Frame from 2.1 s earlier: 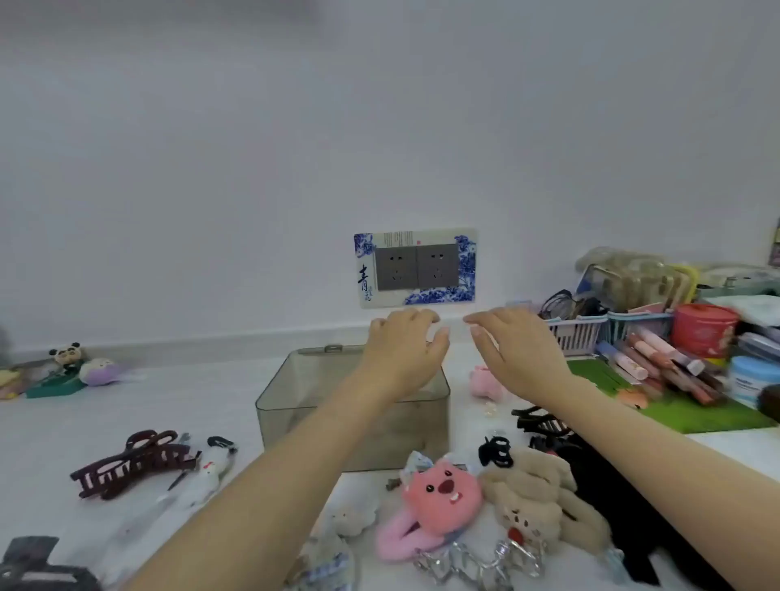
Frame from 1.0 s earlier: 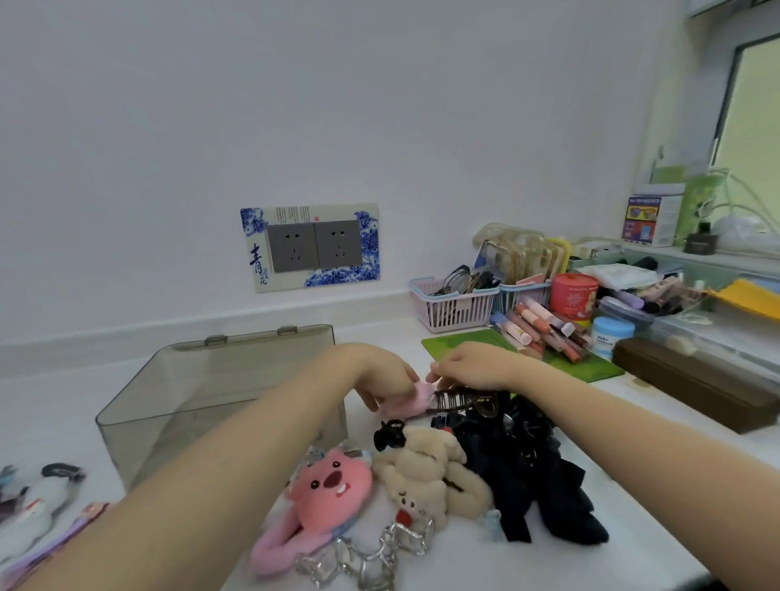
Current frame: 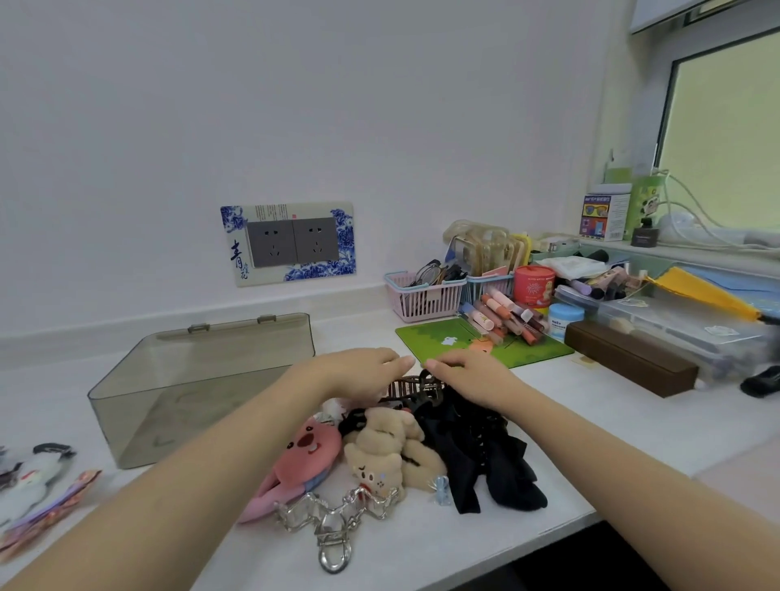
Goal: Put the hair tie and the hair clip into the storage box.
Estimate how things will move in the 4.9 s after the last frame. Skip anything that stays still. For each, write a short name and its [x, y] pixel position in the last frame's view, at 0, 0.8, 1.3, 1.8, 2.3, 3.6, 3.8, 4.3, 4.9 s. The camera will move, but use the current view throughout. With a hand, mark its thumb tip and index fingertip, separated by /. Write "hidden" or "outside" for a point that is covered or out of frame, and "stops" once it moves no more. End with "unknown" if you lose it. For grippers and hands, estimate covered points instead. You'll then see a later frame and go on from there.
dark brown looped claw clip: [413, 389] [352, 302] [216, 314] [198, 378] [207, 373] [203, 378] stops
black fabric bow clip: [479, 448] [479, 448] [479, 448] [479, 448] [479, 448] [479, 448] [479, 448] [468, 439] [481, 418]
left hand: [412, 357]/[402, 369] [352, 315]/[359, 302] [217, 321]/[221, 323] [181, 349]/[193, 333] [179, 333]/[189, 318] [342, 400]/[351, 396] [400, 411]/[405, 398] [451, 411]/[449, 397] [447, 402]/[448, 390]
right hand: [424, 358]/[429, 383] [352, 259]/[349, 274] [209, 301]/[212, 283] [189, 372]/[205, 352] [198, 364]/[211, 339] [373, 375]/[367, 374] [438, 386]/[444, 364] [445, 391]/[440, 402] [473, 371]/[470, 387]

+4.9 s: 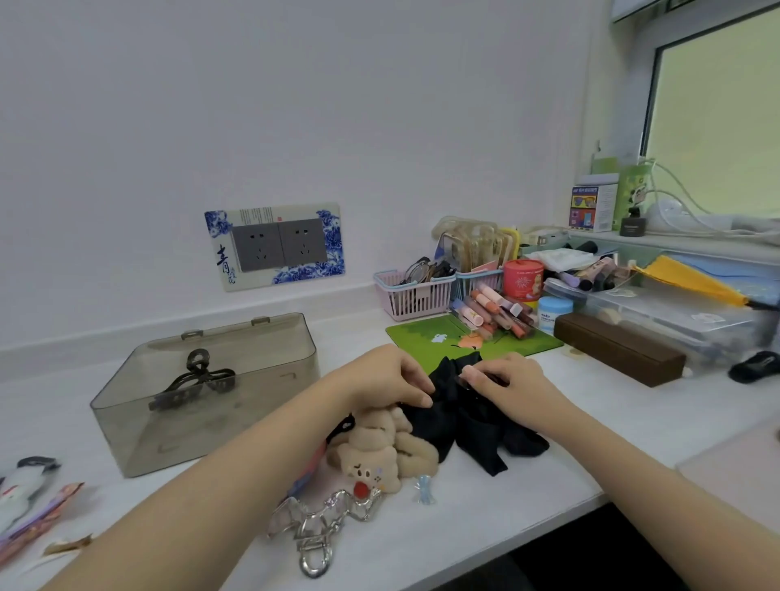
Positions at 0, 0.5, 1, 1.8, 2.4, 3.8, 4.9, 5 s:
black fabric bow clip: [473, 414] [479, 401] [417, 314] [276, 364] [277, 369] [223, 367] stops
black flower hair tie: [420, 412] [417, 394] [340, 297] [187, 357] [198, 371] [103, 374] [221, 326] [249, 318]
maroon bow-shaped claw clip: outside outside outside outside outside outside [95, 335] [148, 333]
left hand: [433, 401]/[435, 388] [421, 374]/[428, 369] [331, 263]/[346, 267] [192, 326]/[197, 336] [203, 344]/[209, 356] outside [88, 301]/[85, 304] [140, 308]/[133, 310]
right hand: [458, 369]/[456, 385] [471, 370]/[466, 356] [404, 286]/[391, 268] [271, 348]/[246, 329] [278, 357]/[262, 338] [93, 353]/[104, 365] [211, 298]/[215, 315] [238, 292]/[244, 310]

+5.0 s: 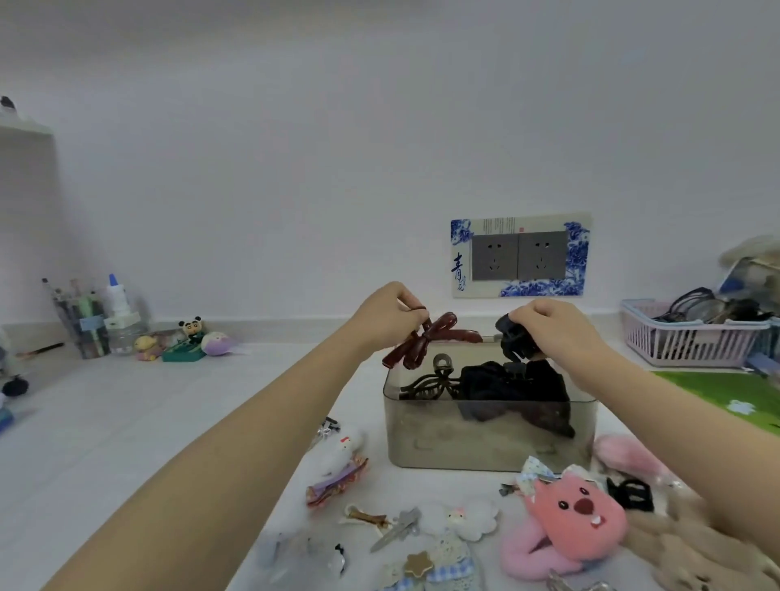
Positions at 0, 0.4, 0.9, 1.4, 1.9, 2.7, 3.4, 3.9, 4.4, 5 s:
black flower hair tie: [517, 339] [527, 356] [502, 380] [495, 378] [454, 364] [449, 380] [461, 371] [533, 345] [533, 351] [535, 374]
maroon bow-shaped claw clip: [431, 338] [433, 387] stops
pink and purple hair clip: [336, 481] [336, 481] [336, 481] [336, 481] [336, 481] [346, 399] [352, 362] [468, 335] [500, 366] [492, 372]
white cartoon hair clip: [338, 451] [338, 451] [338, 451] [338, 451] [338, 451] [338, 451] [362, 359] [476, 342] [489, 352] [504, 362]
left hand: [423, 311]/[419, 312] [453, 386]/[465, 364] [438, 393]/[454, 378] [457, 375]/[457, 368] [386, 424]/[372, 408] [345, 407]/[345, 397] [363, 368]/[357, 365] [481, 354]/[479, 336] [493, 368]/[492, 345] [494, 362]/[496, 362]
right hand: [511, 310]/[511, 329] [518, 328]/[515, 343] [494, 359]/[509, 374] [489, 358]/[500, 374] [444, 329]/[449, 348] [444, 352]/[440, 368] [458, 341]/[454, 361] [531, 316]/[534, 338] [522, 327]/[535, 340] [523, 349]/[527, 348]

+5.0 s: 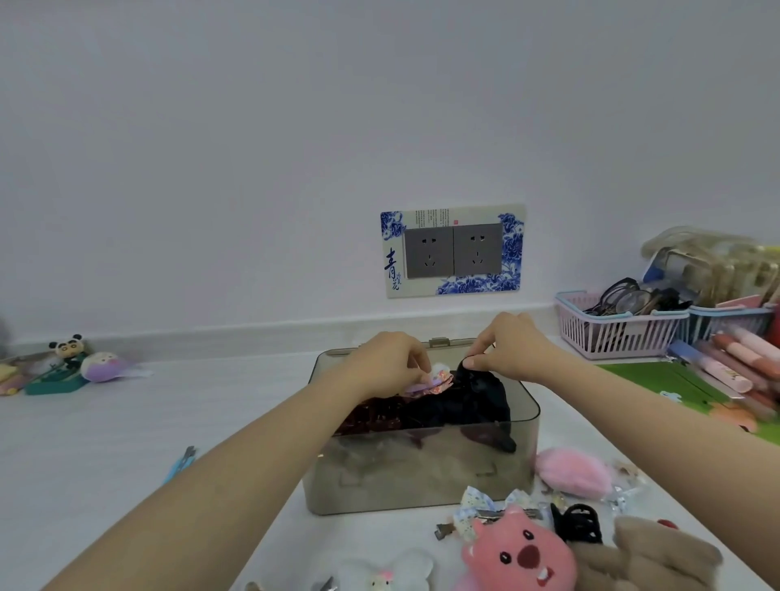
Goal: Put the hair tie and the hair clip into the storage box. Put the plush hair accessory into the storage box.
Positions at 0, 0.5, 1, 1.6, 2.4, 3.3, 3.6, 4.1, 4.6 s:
white cartoon hair clip: [439, 373] [426, 379] [413, 386] stops
pink plush beaver hair tie: [518, 557] [518, 557] [508, 553] [510, 520] [383, 333] [396, 385] [411, 382] [463, 413] [484, 403]
beige plush bear hair tie: [652, 557] [652, 557] [607, 552] [620, 539] [485, 366] [466, 437] [467, 437] [456, 415] [456, 415]
left hand: [428, 374]/[430, 373] [461, 363]/[467, 367] outside/[554, 521] [562, 571]/[548, 471] [416, 335]/[404, 277] [423, 398]/[424, 347] [434, 392]/[445, 347] [473, 404]/[501, 373] [462, 375]/[475, 382]
right hand: [459, 356]/[463, 354] [494, 374]/[488, 375] [612, 573]/[583, 539] outside/[636, 567] [465, 369]/[460, 322] [464, 436]/[445, 406] [467, 415]/[447, 397] [484, 354]/[480, 368] [483, 399]/[477, 399]

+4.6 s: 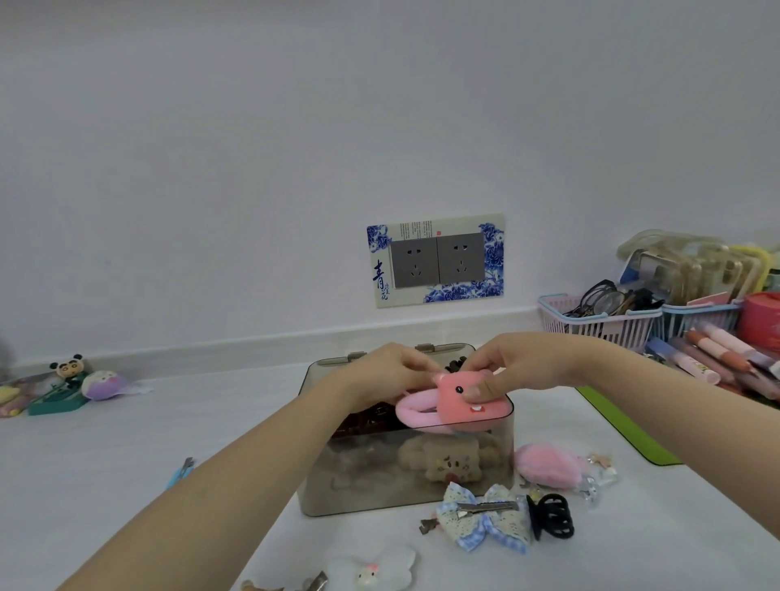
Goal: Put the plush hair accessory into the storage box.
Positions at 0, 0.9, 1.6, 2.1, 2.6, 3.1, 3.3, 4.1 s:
pink plush beaver hair tie: [461, 402] [463, 439] [471, 459] stops
blue gingham lace bow clip: [484, 517] [484, 517] [484, 517] [484, 517] [493, 514] [482, 494] [473, 457] [382, 360]
left hand: [442, 377]/[455, 384] [439, 405]/[447, 405] [444, 395]/[443, 398] [452, 417]/[465, 422] [501, 552]/[495, 503] [486, 531]/[490, 491] [467, 480]/[477, 460] [375, 360]/[377, 358]
right hand: [459, 398]/[455, 399] [454, 419]/[455, 419] [457, 418]/[453, 419] [478, 411]/[464, 409] [500, 539]/[479, 496] [492, 498]/[492, 492] [484, 459]/[480, 460] [390, 354]/[398, 356]

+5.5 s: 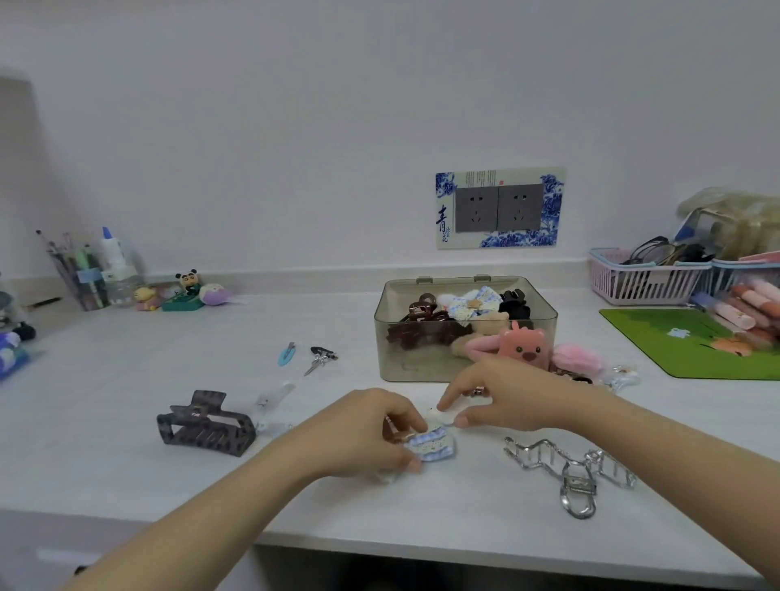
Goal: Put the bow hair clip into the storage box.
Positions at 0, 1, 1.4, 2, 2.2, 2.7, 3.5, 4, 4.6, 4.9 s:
blue gingham bow clip with star: [420, 447] [477, 297] stops
white long-eared bunny hair clip: [441, 416] [519, 273] [506, 286] [517, 293] [517, 293] [517, 293] [517, 293] hidden hidden hidden
leopard print claw clip: [206, 425] [206, 425] [206, 425] [206, 425] [206, 425] [201, 436] [268, 348] [415, 289] [417, 328] [418, 334]
translucent pale blue hair clip: hidden hidden hidden [303, 438] [303, 438] [289, 432] [358, 335] [492, 267] [496, 293] [497, 293]
left hand: [425, 465]/[429, 431] [467, 301]/[469, 287] [483, 299]/[486, 289] [419, 285]/[430, 286] [313, 351]/[325, 343] [215, 427]/[240, 378] [297, 342]/[296, 305] [433, 276]/[443, 272] [440, 348]/[451, 320] [440, 346]/[448, 324]
right hand: [448, 421]/[434, 407] [518, 282]/[516, 265] [508, 288]/[513, 278] [423, 297]/[419, 284] [332, 361]/[326, 335] [260, 450]/[250, 414] [348, 335]/[343, 328] [480, 264]/[480, 259] [485, 292]/[484, 284] [486, 291]/[484, 282]

